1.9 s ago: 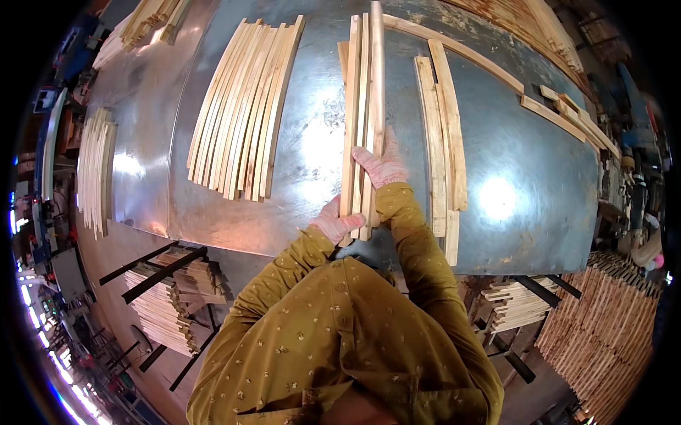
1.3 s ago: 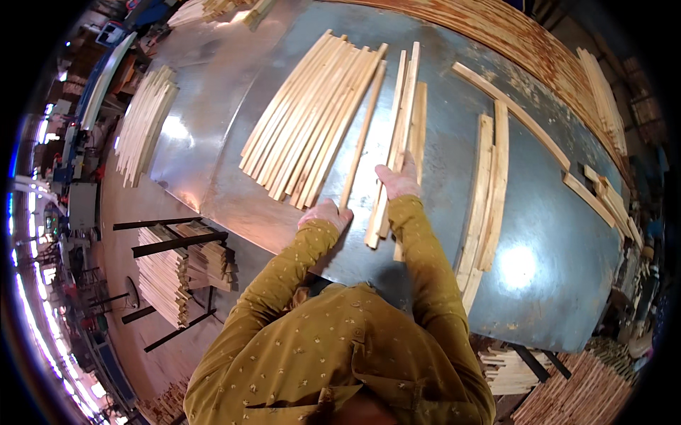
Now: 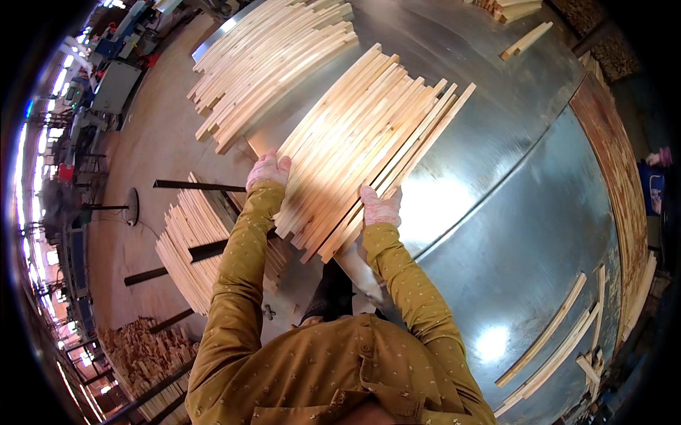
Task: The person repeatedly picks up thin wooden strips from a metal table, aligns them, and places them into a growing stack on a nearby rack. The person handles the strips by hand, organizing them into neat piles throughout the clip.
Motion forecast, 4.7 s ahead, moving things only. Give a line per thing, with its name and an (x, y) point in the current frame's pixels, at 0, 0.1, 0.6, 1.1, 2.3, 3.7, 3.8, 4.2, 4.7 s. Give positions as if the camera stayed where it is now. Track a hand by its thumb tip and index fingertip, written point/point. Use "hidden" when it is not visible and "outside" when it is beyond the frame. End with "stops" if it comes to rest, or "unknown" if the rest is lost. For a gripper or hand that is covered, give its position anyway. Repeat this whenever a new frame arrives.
small bunch of thin wooden strips: (396, 168) (376, 158) (370, 161) (359, 151) hidden hidden hidden hidden hidden
wide row of wooden strips: (346, 143) (324, 137) (310, 137) (307, 108) stops
narrow bundle of wooden strips: hidden hidden hidden (268, 146) (379, 178) (512, 287) (513, 285) (515, 283) (510, 280)
knotty orange wooden strip: hidden hidden hidden hidden (421, 182) (530, 322) (534, 330) (529, 316) (512, 300)
flat pale wooden strip: (562, 345) (562, 345) (562, 345) (562, 345) (562, 345) (562, 345) (562, 345) (562, 345) (560, 331)
flat pale wooden strip: (525, 366) (525, 366) (525, 366) (525, 366) (525, 366) (525, 366) (525, 366) (525, 366) (540, 335)
flat pale wooden strip: (543, 343) (543, 343) (543, 343) (543, 343) (543, 343) (543, 343) (543, 343) (543, 343) (549, 324)
left hand: (285, 158)/(269, 150) (269, 151)/(253, 141) (260, 206)/(261, 195) (187, 212)/(200, 217) (341, 228)/(344, 229) (462, 326)/(455, 305) (462, 326)/(456, 304) (464, 326)/(466, 298) (459, 322)/(457, 301)
right hand: (360, 185)/(392, 183) (342, 174)/(375, 172) (348, 174)/(374, 168) (330, 159)/(360, 164) (402, 215)/(428, 206) (511, 374)/(509, 364) (515, 382)/(510, 375) (498, 377)/(500, 371) (514, 366)/(534, 362)

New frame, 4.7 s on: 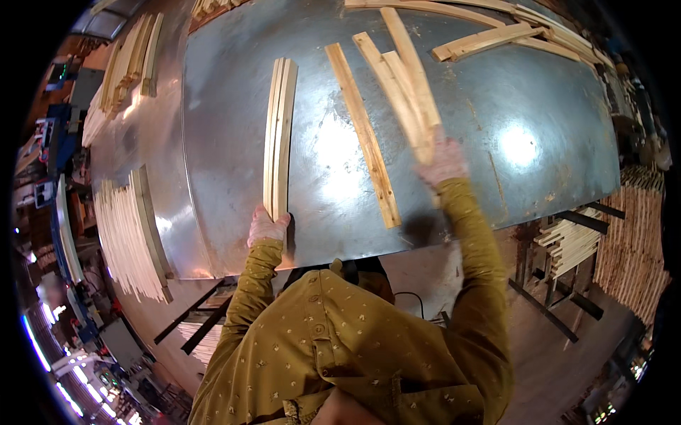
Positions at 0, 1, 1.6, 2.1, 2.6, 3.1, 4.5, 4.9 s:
narrow bundle of wooden strips: (279, 143) (221, 187) (221, 187) (221, 187) (221, 187) (221, 187) (200, 216) (201, 221)
knotty orange wooden strip: (364, 132) (364, 132) (364, 132) (364, 132) (364, 132) (364, 132) (364, 132) (309, 92)
flat pale wooden strip: (415, 74) (308, 125) (289, 118) (291, 59) hidden hidden hidden hidden
flat pale wooden strip: (413, 106) (362, 143) (362, 143) (367, 139) (372, 136) (255, 140) hidden hidden
flat pale wooden strip: (392, 90) (341, 122) (341, 122) (341, 122) (341, 122) (341, 122) (228, 190) hidden
left hand: (285, 217)/(264, 210) (268, 220)/(257, 205) (295, 161)/(292, 155) (274, 163)/(276, 155) (334, 194)/(321, 176) (303, 195)/(286, 190) (245, 253)/(220, 255) (238, 257)/(220, 248)
right hand: (416, 162)/(442, 127) (334, 209)/(363, 178) (310, 217)/(308, 198) (299, 97)/(293, 94) (409, 232)/(420, 198) (304, 241)/(301, 203) (266, 251)/(275, 222) (293, 197)/(308, 170)

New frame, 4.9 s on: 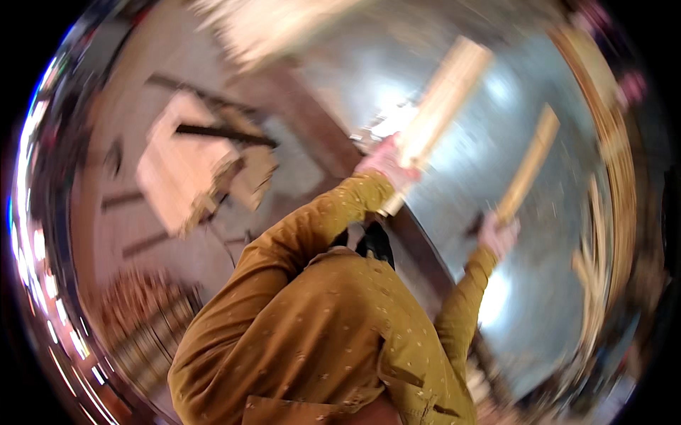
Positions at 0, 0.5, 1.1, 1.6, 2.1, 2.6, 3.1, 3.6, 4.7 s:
narrow bundle of wooden strips: (436, 112) (136, 160) (140, 194) (152, 193) hidden hidden hidden hidden hidden
knotty orange wooden strip: (527, 170) (506, 158) (492, 152) (487, 147) (445, 179) (479, 212) (388, 52) (318, 29) (335, 17)
long wooden strip: hidden hidden hidden hidden hidden hidden hidden (538, 51) (479, 126)
long wooden strip: hidden hidden hidden hidden hidden hidden hidden (581, 148) (536, 142)
left hand: (417, 174)/(400, 137) (183, 188)/(161, 193) (166, 220)/(150, 221) (170, 213)/(165, 222) (172, 171)/(170, 171) (461, 250)/(461, 255) (361, 102)/(347, 82) (272, 70)/(254, 50) (468, 170)/(460, 165)
right hand: (487, 211)/(506, 215) (467, 184)/(489, 183) (440, 189)/(449, 197) (432, 181)/(447, 187) (418, 210)/(402, 201) (461, 292)/(467, 275) (469, 275)/(471, 265) (549, 136)/(555, 131) (539, 156)/(541, 142)

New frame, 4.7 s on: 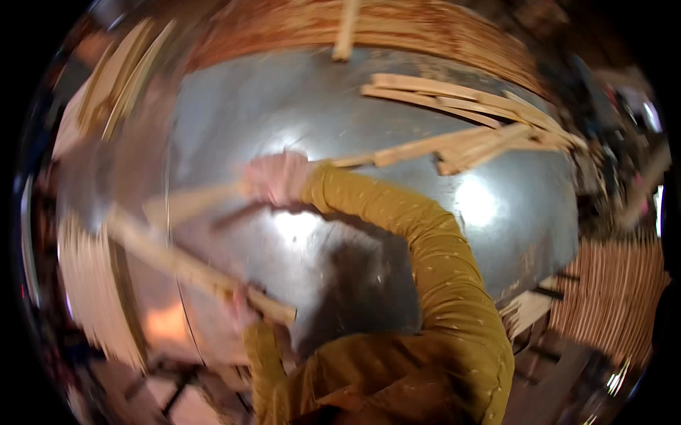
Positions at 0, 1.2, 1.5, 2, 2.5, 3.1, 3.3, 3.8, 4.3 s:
long wooden strip: (197, 268) (254, 186) (199, 211) (257, 178) (230, 239) (249, 252) (241, 255) (224, 237) (207, 234)
long wooden strip: (250, 186) (289, 188) (289, 188) (289, 188) (260, 247) (257, 242) (251, 243) (236, 232) (215, 236)
pair of flat wooden strips: (495, 147) (445, 186) (422, 207) (392, 223) (374, 270) (270, 261) (247, 247) (225, 247) (222, 234)
tan wooden strip: (447, 143) (382, 153) (368, 164) (383, 168) (383, 168) (383, 168) (383, 168) (383, 168) (364, 166)
tan wooden strip: hidden (461, 195) (442, 214) (375, 214) (380, 222) stops
left hand: (240, 286)/(240, 280) (280, 241)/(260, 236) (220, 267)/(203, 264) (283, 228)/(257, 219) (268, 291)/(271, 270) (257, 284)/(270, 260) (248, 287)/(267, 268) (240, 276)/(220, 266) (248, 299)/(208, 281)
right hand: (260, 200)/(255, 176) (426, 189)/(426, 147) (403, 208)/(413, 164) (416, 251)/(431, 216) (395, 239)/(369, 234) (270, 228)/(285, 211) (243, 218)/(271, 186) (238, 270)/(248, 248) (418, 207)/(429, 184)

